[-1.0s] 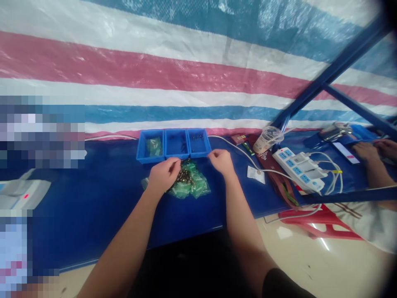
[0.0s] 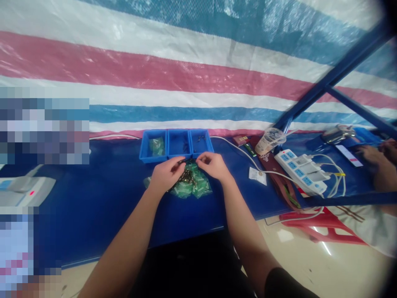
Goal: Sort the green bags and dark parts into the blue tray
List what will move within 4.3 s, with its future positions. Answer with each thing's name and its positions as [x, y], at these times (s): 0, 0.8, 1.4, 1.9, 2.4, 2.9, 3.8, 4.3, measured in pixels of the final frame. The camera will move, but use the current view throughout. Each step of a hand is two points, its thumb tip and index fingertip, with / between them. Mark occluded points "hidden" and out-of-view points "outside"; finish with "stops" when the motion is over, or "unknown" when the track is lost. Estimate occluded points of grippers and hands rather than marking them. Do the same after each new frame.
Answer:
small dark metal part: [197, 161] [187, 161] stops
right hand: [199, 163]/[198, 163] [190, 164]/[188, 156] [190, 163]/[188, 159] stops

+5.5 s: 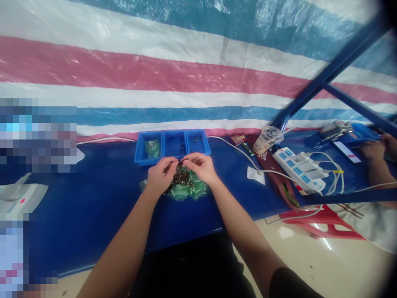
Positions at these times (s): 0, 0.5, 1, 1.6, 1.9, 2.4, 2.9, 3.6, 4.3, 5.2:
small green plastic bag: hidden hidden [188, 168] [188, 171] [185, 164] [183, 160] stops
small dark metal part: [180, 161] [175, 160] [168, 158] hidden hidden hidden hidden hidden hidden hidden
left hand: [176, 165]/[176, 161] [173, 162]/[172, 159] [169, 160]/[167, 158] [170, 161]/[170, 158] [175, 164]/[177, 158] [176, 164]/[175, 163] [174, 163]/[175, 159] [175, 162]/[171, 157] [171, 162]/[171, 158] [170, 160]/[174, 159]
right hand: [185, 163]/[184, 160] [191, 161]/[190, 160] [191, 167]/[188, 162] [190, 176]/[189, 173] [192, 161]/[192, 161] [191, 156]/[193, 159] [192, 155]/[192, 159] [187, 161]/[191, 160] [191, 158]/[191, 155] [193, 154]/[190, 156]

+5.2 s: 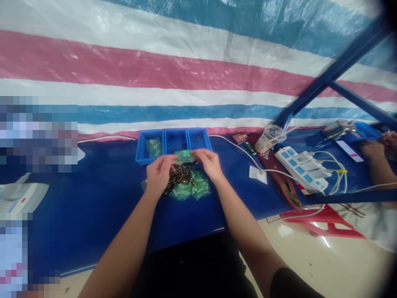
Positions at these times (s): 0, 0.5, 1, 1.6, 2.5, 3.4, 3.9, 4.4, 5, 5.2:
small green plastic bag: [184, 156] [182, 158] [155, 145] stops
small dark metal part: hidden hidden hidden hidden hidden [192, 166] [188, 166] [186, 161] stops
right hand: [195, 153]/[192, 155] [191, 158]/[192, 157] [194, 157]/[192, 157] [193, 168]/[188, 164] [190, 169]/[192, 167] [196, 169]/[191, 168] [190, 169]/[190, 168] [186, 163]/[185, 163] stops

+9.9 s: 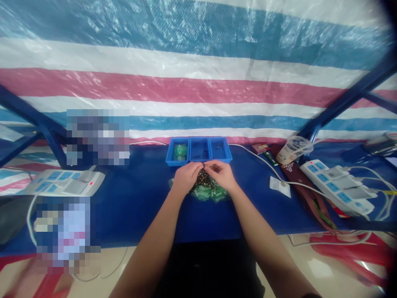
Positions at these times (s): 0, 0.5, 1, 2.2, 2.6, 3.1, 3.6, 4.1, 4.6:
small dark metal part: [203, 165] [202, 166] [205, 165] [209, 163] [215, 162] hidden hidden hidden hidden
right hand: [205, 169]/[204, 166] [205, 169]/[204, 165] [207, 167]/[206, 165] [210, 164]/[210, 162] [219, 162]/[215, 161] [212, 169]/[213, 166] [210, 168]/[209, 170] [207, 170]/[208, 168] [206, 170]/[206, 168]

